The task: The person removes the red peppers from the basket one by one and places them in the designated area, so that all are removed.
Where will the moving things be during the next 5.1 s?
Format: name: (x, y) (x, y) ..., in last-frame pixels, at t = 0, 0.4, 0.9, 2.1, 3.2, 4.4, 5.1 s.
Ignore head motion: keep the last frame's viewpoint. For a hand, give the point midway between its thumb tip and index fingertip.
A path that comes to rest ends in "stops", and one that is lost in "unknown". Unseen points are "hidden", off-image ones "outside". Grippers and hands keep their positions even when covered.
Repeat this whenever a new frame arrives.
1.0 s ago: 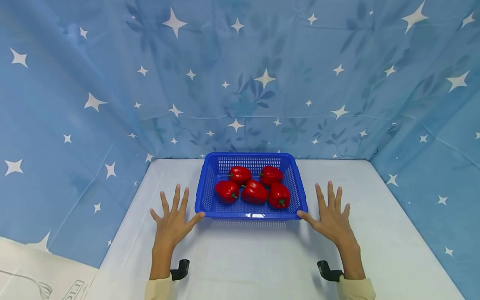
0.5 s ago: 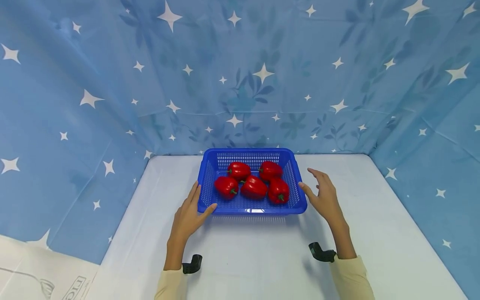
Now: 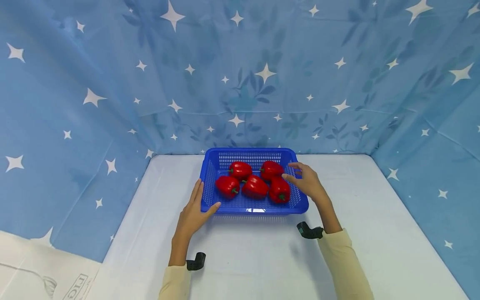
red bell pepper: (280, 192) (280, 192) (280, 192) (279, 193) (279, 189) (289, 170) (304, 165)
right hand: (291, 170) (284, 174) (280, 177) (278, 186) (279, 183) (294, 165) (311, 161)

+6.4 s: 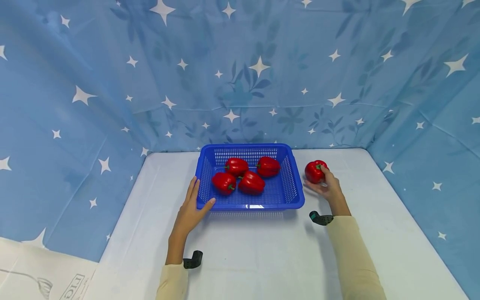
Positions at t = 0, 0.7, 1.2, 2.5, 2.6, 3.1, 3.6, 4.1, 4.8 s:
right hand: (328, 170) (330, 170) (330, 171) (351, 166) (351, 162) (320, 143) (287, 144) (274, 152) (270, 158)

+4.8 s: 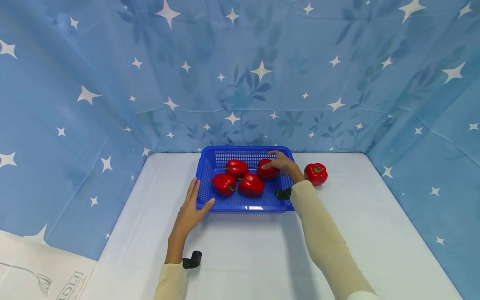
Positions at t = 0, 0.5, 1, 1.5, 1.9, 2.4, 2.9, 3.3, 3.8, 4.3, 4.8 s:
red bell pepper: (268, 169) (267, 169) (266, 170) (267, 169) (267, 170) (267, 169) (267, 168) (267, 165) (267, 165) (268, 160) (270, 157)

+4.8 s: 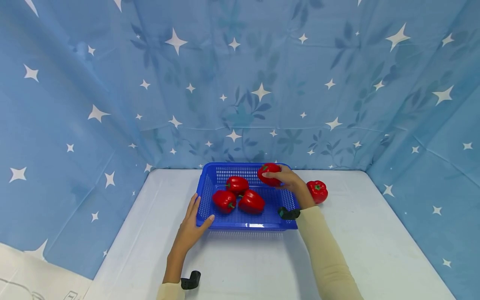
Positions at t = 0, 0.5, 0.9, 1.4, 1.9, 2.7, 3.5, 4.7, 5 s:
red bell pepper: (270, 174) (272, 174) (274, 173) (282, 167) (306, 159) (338, 171) hidden (336, 192) (336, 192)
right hand: (273, 171) (276, 169) (277, 169) (287, 164) (313, 155) (347, 166) unknown

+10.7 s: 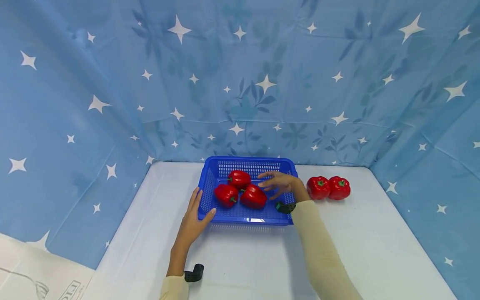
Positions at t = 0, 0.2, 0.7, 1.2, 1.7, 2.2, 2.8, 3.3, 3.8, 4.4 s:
red bell pepper: (253, 197) (253, 197) (253, 197) (254, 196) (253, 196) (254, 197) (256, 197) (259, 196) (260, 195) (262, 191)
right hand: (262, 182) (260, 185) (257, 188) (255, 190) (255, 190) (255, 191) (256, 192) (260, 190) (260, 189) (262, 184)

